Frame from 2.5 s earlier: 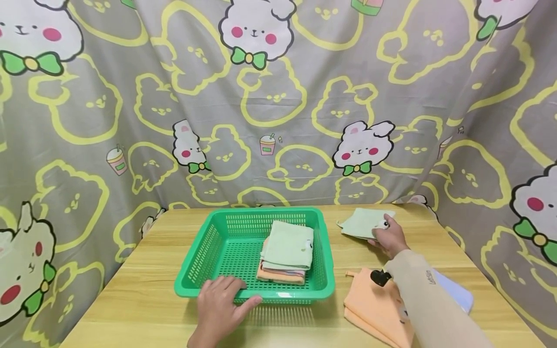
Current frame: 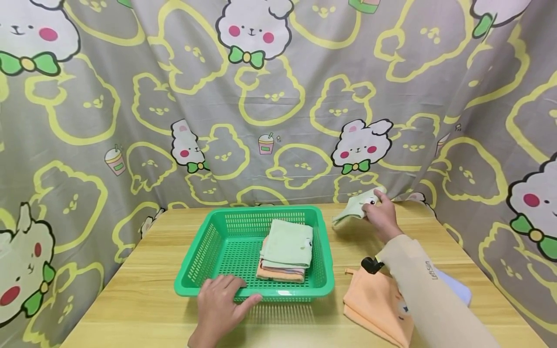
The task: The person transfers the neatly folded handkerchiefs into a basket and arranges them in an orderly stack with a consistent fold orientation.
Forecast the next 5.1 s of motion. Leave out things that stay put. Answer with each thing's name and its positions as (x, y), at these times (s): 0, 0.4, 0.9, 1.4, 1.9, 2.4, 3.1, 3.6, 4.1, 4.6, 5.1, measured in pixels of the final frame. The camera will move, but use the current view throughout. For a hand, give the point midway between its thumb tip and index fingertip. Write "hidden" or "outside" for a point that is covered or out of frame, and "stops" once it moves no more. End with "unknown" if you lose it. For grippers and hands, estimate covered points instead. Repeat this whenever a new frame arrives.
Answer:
light green folded handkerchief: (358, 206) (355, 202) (352, 196) (349, 194) (345, 191) (341, 188) (330, 190) (322, 192) (316, 196) (309, 199) (302, 203)
right hand: (373, 199) (370, 196) (366, 190) (362, 189) (358, 185) (353, 182) (343, 183) (334, 186) (328, 189) (322, 191) (316, 196)

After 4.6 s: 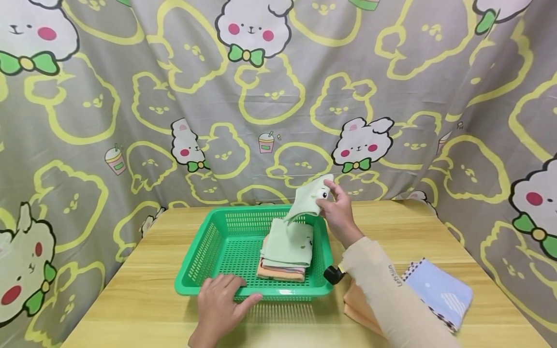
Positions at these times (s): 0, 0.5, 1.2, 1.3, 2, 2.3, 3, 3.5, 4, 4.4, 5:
light green folded handkerchief: (309, 198) (303, 202) (293, 208) (293, 208) (287, 213) (283, 213) (279, 222) (282, 233) (284, 236) (284, 239) (287, 239)
right hand: (322, 190) (316, 195) (308, 199) (306, 199) (299, 203) (296, 203) (290, 212) (294, 219) (299, 226) (294, 237) (298, 223)

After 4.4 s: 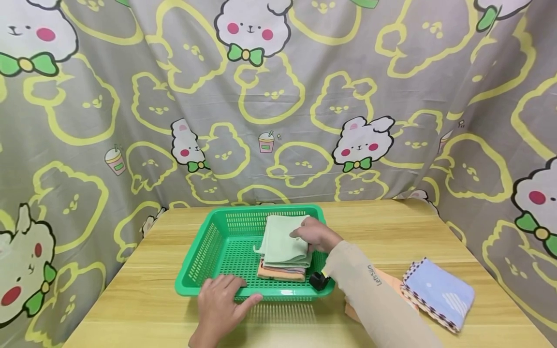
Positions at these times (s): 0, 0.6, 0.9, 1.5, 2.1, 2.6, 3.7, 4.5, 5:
orange folded handkerchief: (393, 288) (393, 288) (393, 288) (393, 288) (393, 288) (393, 288) (378, 304) (358, 251) (357, 240)
blue handkerchief with checkered trim: (439, 293) (439, 293) (439, 293) (439, 293) (439, 293) (439, 293) (439, 293) (435, 266) (440, 268)
right hand: (295, 236) (298, 223) (299, 220) (302, 218) (314, 219) (329, 222) (371, 275) (373, 233) (365, 246)

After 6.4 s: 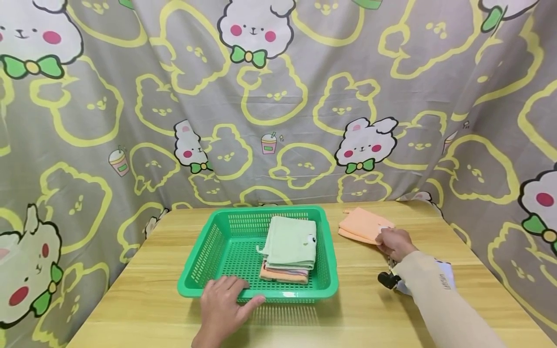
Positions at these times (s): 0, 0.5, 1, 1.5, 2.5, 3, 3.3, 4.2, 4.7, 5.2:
orange folded handkerchief: (366, 226) (365, 228) (363, 224) (363, 215) (362, 202) (360, 196) (357, 194) (335, 194) (322, 200) (313, 201)
right hand: (380, 239) (383, 230) (385, 220) (383, 211) (378, 195) (373, 189) (370, 185) (348, 184) (336, 189) (325, 190)

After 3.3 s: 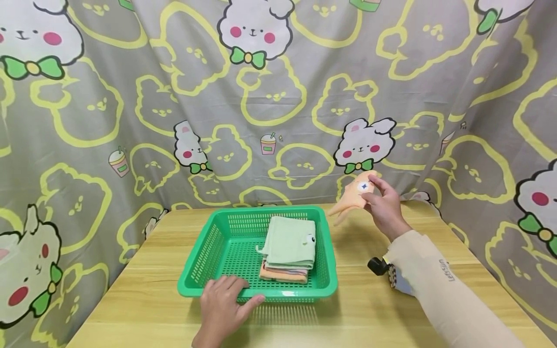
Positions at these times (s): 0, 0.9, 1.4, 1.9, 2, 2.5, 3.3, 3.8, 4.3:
orange folded handkerchief: (355, 193) (334, 194) (321, 199) (312, 201) (310, 201) (301, 205) (284, 206) (277, 214) (282, 233)
right hand: (368, 185) (347, 184) (335, 189) (324, 190) (322, 191) (313, 195) (296, 196) (287, 204) (298, 217)

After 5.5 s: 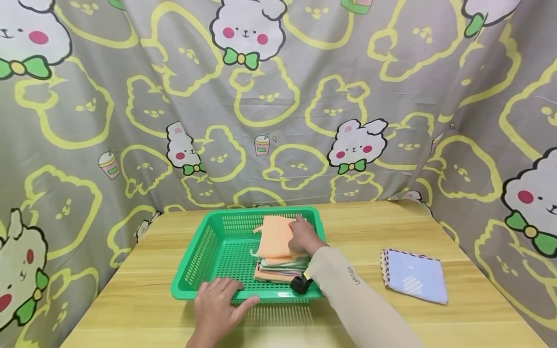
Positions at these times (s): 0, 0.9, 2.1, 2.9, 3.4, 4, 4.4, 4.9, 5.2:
blue handkerchief with checkered trim: (413, 276) (413, 276) (413, 276) (405, 271) hidden hidden hidden (388, 235) (384, 229)
right hand: (291, 234) (296, 242) (341, 218) (389, 253) unknown

